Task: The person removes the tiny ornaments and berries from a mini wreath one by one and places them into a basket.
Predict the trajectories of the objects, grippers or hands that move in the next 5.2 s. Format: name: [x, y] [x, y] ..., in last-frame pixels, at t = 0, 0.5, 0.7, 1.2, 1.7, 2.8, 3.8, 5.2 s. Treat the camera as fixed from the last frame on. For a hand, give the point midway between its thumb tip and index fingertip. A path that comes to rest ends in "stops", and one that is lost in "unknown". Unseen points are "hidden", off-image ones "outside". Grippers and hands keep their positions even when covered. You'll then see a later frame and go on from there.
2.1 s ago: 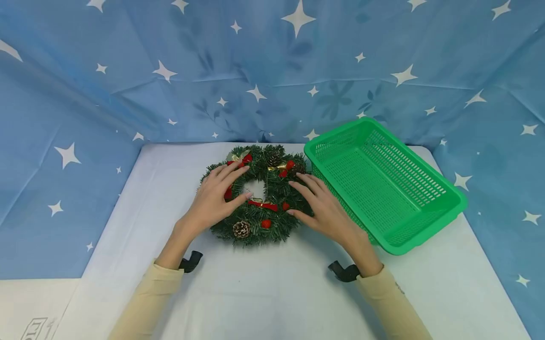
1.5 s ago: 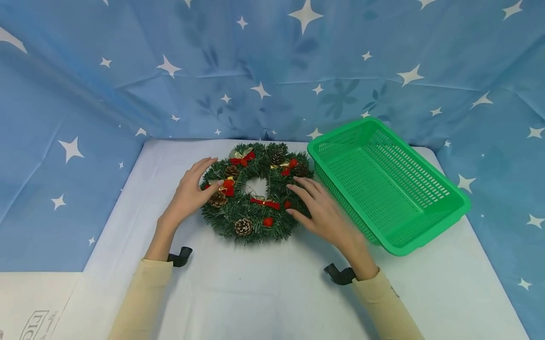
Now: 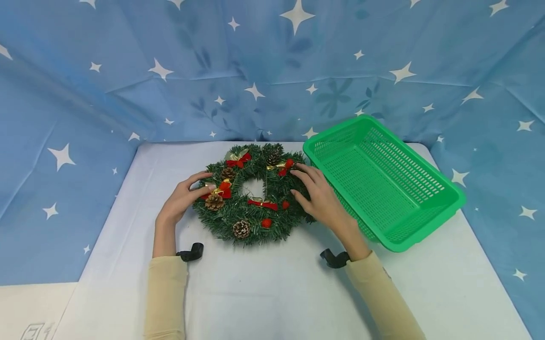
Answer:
small dark pine cone: [296, 173] [296, 173] [296, 173] [296, 172] [297, 172] [300, 169] [311, 161] [327, 151]
right hand: [295, 181] [298, 171] [298, 170] [297, 169] [298, 170] [301, 167] [311, 158] [330, 148]

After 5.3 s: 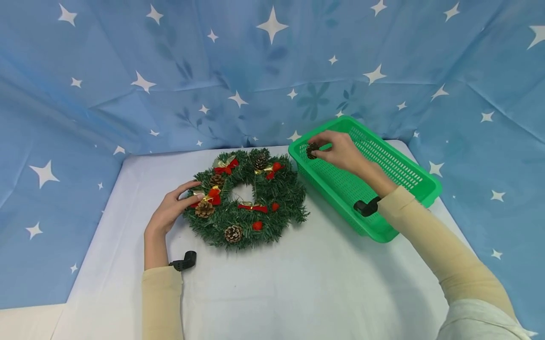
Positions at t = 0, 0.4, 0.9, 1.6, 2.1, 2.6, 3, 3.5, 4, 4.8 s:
small dark pine cone: [312, 151] [312, 158] [312, 161] [311, 161] [311, 165] stops
right hand: [315, 149] [315, 156] [313, 161] [311, 164] [311, 162] [314, 157] [313, 151] [309, 146] [298, 146] [280, 150]

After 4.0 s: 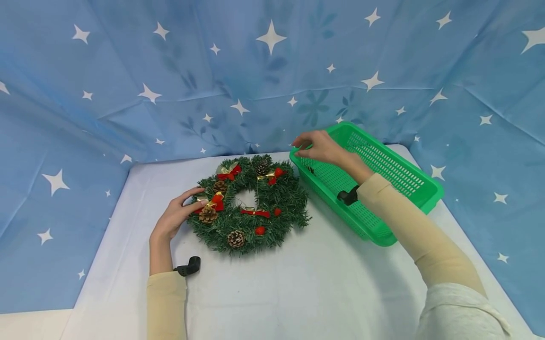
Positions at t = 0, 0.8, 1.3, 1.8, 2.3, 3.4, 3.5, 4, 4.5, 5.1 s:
small dark pine cone: [261, 166] [261, 166] [261, 166] [261, 166] [262, 167] [268, 160] [268, 159] [276, 153] [287, 146] [305, 145]
right hand: [298, 151] [281, 155] [271, 161] [266, 164] [263, 167] [270, 155] [271, 155] [277, 148] [288, 139] [306, 137]

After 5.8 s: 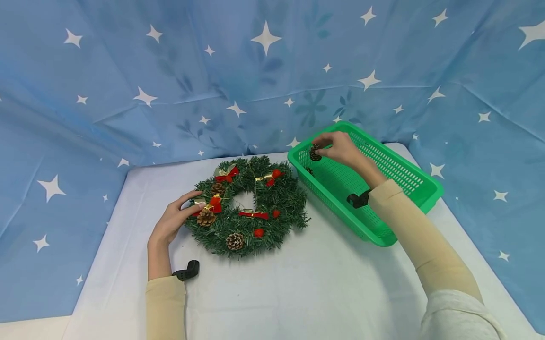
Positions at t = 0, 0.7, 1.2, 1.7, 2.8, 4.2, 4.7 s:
small dark pine cone: [315, 153] [319, 163] [317, 165] stops
right hand: [319, 148] [320, 158] [318, 161] [318, 160] [311, 151] [291, 160] [286, 170]

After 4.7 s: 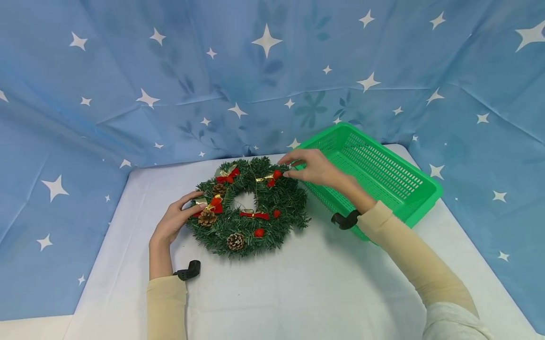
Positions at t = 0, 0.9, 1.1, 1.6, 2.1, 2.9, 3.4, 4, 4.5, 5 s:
right hand: [286, 170] [271, 193] [269, 197] [261, 206] [258, 213] [253, 222] [247, 229] [241, 238] [237, 243] [235, 246]

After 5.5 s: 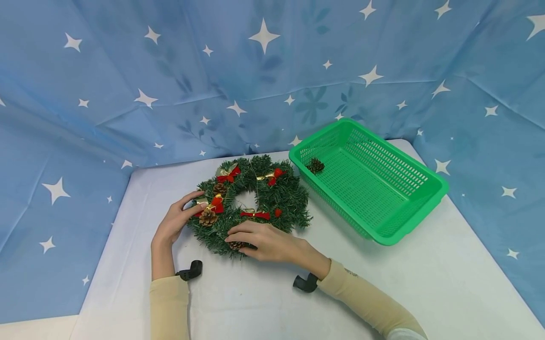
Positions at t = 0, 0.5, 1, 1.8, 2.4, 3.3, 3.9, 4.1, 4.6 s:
white-tipped pine cone: [236, 244] [236, 242] [239, 233] [249, 216] [263, 202] [278, 191] [289, 185] [294, 180] [309, 167]
right hand: [236, 248] [236, 247] [241, 238] [252, 220] [263, 205] [279, 193] [289, 187] [294, 183] [308, 169]

